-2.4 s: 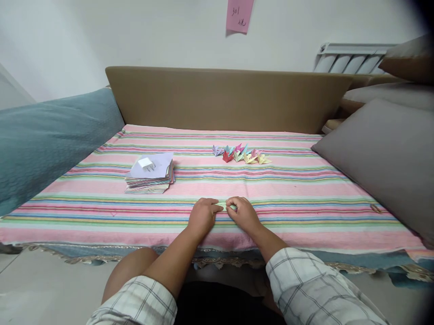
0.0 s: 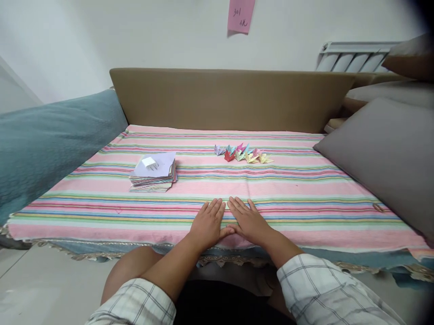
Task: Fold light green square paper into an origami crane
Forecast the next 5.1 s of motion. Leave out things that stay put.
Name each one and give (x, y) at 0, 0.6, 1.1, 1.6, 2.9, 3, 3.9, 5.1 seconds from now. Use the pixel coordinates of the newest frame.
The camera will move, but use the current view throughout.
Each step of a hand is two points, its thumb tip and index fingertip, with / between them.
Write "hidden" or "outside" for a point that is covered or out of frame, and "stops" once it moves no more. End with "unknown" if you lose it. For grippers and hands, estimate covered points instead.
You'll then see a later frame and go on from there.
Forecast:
left hand: (233, 230)/(226, 204) (229, 232)/(226, 206) (230, 233)/(224, 205) (228, 235)/(220, 205) (232, 233)/(228, 205) (233, 235)/(228, 205) (229, 229)/(225, 205) (224, 207)/(222, 203)
right hand: (227, 225)/(226, 203) (217, 228)/(219, 201) (223, 224)/(226, 203) (225, 220)/(231, 196) (223, 224)/(227, 199) (231, 219)/(238, 195) (223, 219)/(226, 201) (230, 208)/(233, 212)

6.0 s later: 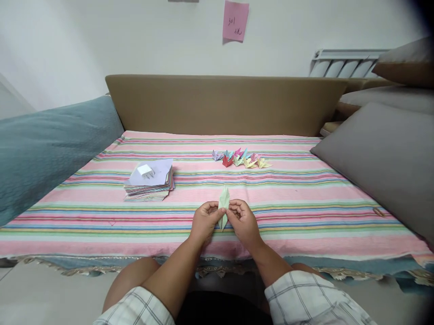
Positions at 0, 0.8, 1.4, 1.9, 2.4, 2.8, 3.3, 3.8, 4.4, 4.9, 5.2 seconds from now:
light green folded origami paper: (224, 207) (221, 207) (221, 206) (227, 208) (228, 209) (228, 211) (227, 212) (227, 213) (228, 215) stops
left hand: (227, 210)/(222, 205) (227, 209)/(221, 214) (227, 209)/(223, 214) (227, 212)/(227, 216) (226, 212)/(229, 214) (226, 212)/(229, 214) (225, 214)/(226, 216) stops
right hand: (227, 209)/(229, 203) (228, 212)/(224, 207) (226, 213)/(223, 208) (228, 210)/(228, 208) (229, 210)/(228, 208) (229, 212)/(229, 208) (228, 213)/(228, 208) (227, 213)/(228, 211) (230, 214)/(229, 213) stops

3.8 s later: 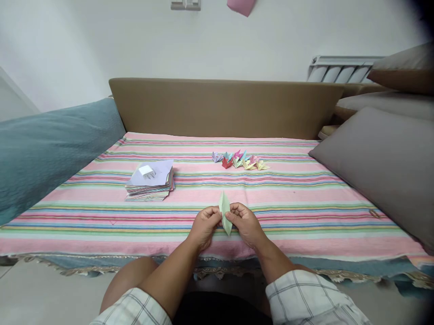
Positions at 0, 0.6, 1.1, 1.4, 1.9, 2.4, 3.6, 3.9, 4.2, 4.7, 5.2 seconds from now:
light green folded origami paper: (225, 213) (227, 215) (224, 214) (225, 217) (224, 217) (224, 219) (227, 227) stops
left hand: (225, 213)/(222, 216) (228, 217)/(225, 218) (227, 213)/(222, 216) (227, 215)/(224, 216) (227, 214)/(220, 205) (227, 216)/(221, 213) (232, 224)/(226, 221) (233, 226)/(226, 222) (233, 226)/(226, 222) (231, 220)/(224, 218) (232, 222)/(224, 219)

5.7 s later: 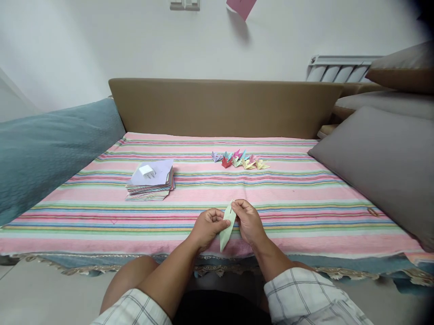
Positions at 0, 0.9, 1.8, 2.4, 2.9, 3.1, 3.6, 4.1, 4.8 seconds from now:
light green folded origami paper: (227, 225) (229, 220) (220, 219) stops
left hand: (233, 222)/(225, 219) (235, 228)/(226, 217) (220, 212)/(209, 211) (220, 218)/(222, 211) (220, 217)/(220, 205) (220, 218)/(219, 203) (222, 220)/(223, 220) (216, 223)/(224, 222) (218, 224)/(225, 222)
right hand: (233, 203)/(233, 207) (228, 203)/(231, 208) (220, 208)/(223, 202) (224, 213)/(224, 213) (224, 214)/(220, 206) (225, 214)/(219, 204) (225, 215)/(222, 214) (228, 222)/(221, 223) (227, 237)/(218, 238)

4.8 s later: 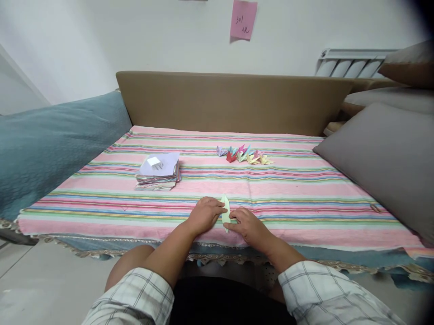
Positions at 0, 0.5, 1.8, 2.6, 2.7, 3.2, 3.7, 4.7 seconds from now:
left hand: (222, 214)/(228, 212) (222, 214)/(228, 212) (225, 220)/(227, 210) (225, 220)/(226, 210) (226, 220)/(226, 210) (226, 224)/(226, 210) (227, 222)/(227, 210) (224, 208)/(221, 211)
right hand: (230, 226)/(222, 227) (234, 236)/(234, 244) (231, 216)/(227, 213) (232, 215)/(228, 215) (231, 213)/(228, 214) (233, 218)/(227, 215) (232, 210)/(228, 212) (229, 209)/(229, 211)

